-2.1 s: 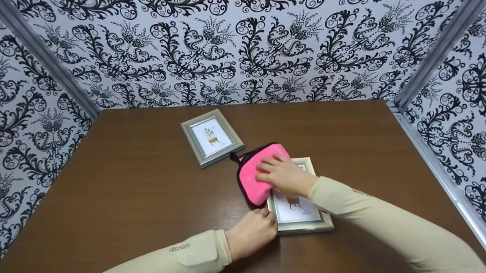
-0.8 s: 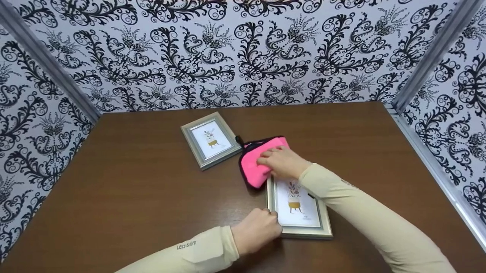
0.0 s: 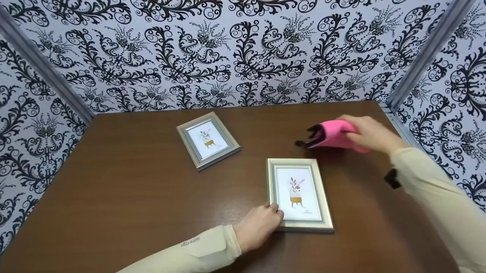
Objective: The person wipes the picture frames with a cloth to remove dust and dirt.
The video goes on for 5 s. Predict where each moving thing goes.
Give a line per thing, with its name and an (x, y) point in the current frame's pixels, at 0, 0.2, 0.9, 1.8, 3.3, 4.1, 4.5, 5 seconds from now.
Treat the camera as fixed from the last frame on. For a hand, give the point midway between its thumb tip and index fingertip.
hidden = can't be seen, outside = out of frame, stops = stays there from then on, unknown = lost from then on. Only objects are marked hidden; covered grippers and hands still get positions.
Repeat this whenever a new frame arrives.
pink cloth with black trim: (336, 135) (355, 135) (373, 131) (371, 125) (297, 132) (303, 128) (285, 126) (281, 148)
cream gold picture frame: (298, 193) (304, 179) (323, 146) stops
grey-beige picture frame: (208, 140) (208, 140) (208, 140) (208, 139) (229, 154) (265, 178) (277, 192) (277, 192)
left hand: (275, 219) (282, 202) (308, 165) (223, 149) (223, 183) (250, 212) (258, 224) (259, 223)
right hand: (341, 132) (362, 131) (384, 126) (379, 120) (306, 125) (313, 122) (294, 127) (280, 158)

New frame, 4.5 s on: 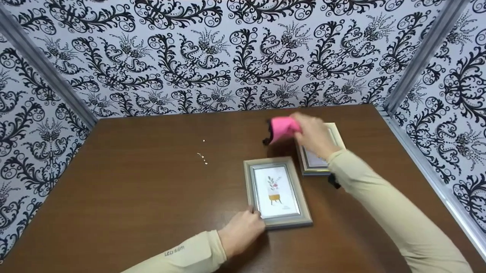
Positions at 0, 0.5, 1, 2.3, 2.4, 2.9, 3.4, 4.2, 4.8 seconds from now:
pink cloth with black trim: (283, 129) (280, 150) (252, 155) (243, 165) (245, 166) (281, 160) (251, 165) (283, 160) (279, 180)
grey-beige picture frame: (276, 193) (277, 193) (277, 193) (276, 192) (277, 193) (275, 193) (276, 193) (275, 193) (264, 192)
left hand: (258, 225) (259, 224) (258, 226) (259, 227) (260, 227) (260, 227) (258, 228) (259, 228) (248, 228)
right hand: (292, 130) (279, 160) (251, 163) (243, 176) (246, 177) (283, 170) (254, 176) (289, 168) (289, 192)

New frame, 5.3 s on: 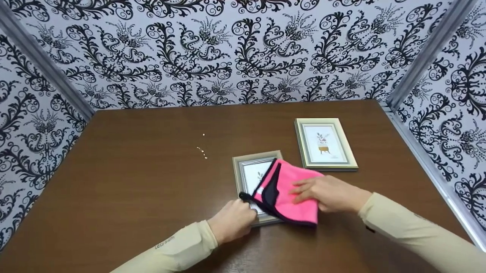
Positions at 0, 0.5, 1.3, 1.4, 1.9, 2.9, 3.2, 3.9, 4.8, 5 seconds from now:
pink cloth with black trim: (289, 192) (277, 157) (291, 194) (289, 193) (282, 160) (294, 188) (289, 174) (286, 164) (266, 155) (249, 161)
right hand: (303, 200) (284, 167) (301, 207) (298, 206) (285, 166) (298, 196) (290, 180) (292, 173) (255, 165) (244, 171)

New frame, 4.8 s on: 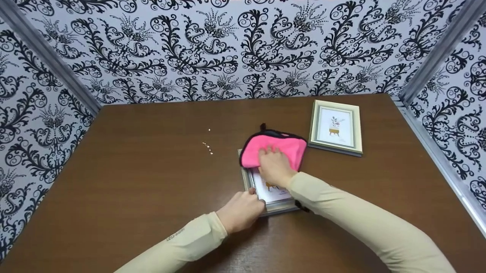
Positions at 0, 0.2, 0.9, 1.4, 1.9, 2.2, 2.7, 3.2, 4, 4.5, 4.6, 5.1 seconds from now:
pink cloth with black trim: (273, 151) (255, 157) (275, 156) (271, 159) (255, 167) (260, 167) (286, 167) (260, 172) (292, 178) stops
left hand: (256, 213) (255, 212) (258, 212) (256, 213) (257, 215) (259, 216) (259, 213) (259, 214) (260, 213) (250, 161) (248, 155) (245, 153)
right hand: (261, 161) (250, 168) (278, 170) (263, 174) (261, 184) (269, 183) (288, 182) (263, 191) (298, 196) stops

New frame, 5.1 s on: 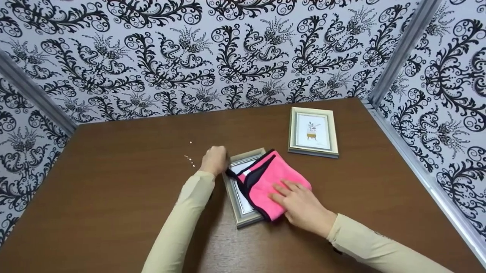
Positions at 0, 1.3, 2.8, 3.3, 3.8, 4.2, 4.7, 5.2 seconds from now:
pink cloth with black trim: (273, 184) (274, 189) (247, 208) (285, 198) (249, 221) (293, 203) (264, 211) (248, 224)
right hand: (278, 202) (276, 207) (253, 224) (287, 213) (255, 238) (299, 218) (275, 227) (251, 244)

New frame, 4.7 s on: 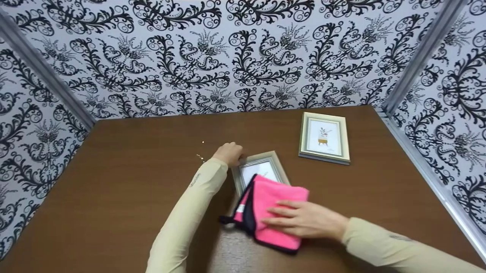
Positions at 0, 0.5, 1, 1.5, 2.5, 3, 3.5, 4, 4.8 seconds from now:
pink cloth with black trim: (272, 212) (256, 224) (249, 187) (257, 211) (250, 222) (245, 204) (242, 197) (243, 203) (249, 219)
right hand: (283, 230) (258, 244) (246, 200) (260, 224) (245, 238) (240, 218) (240, 214) (240, 219) (255, 234)

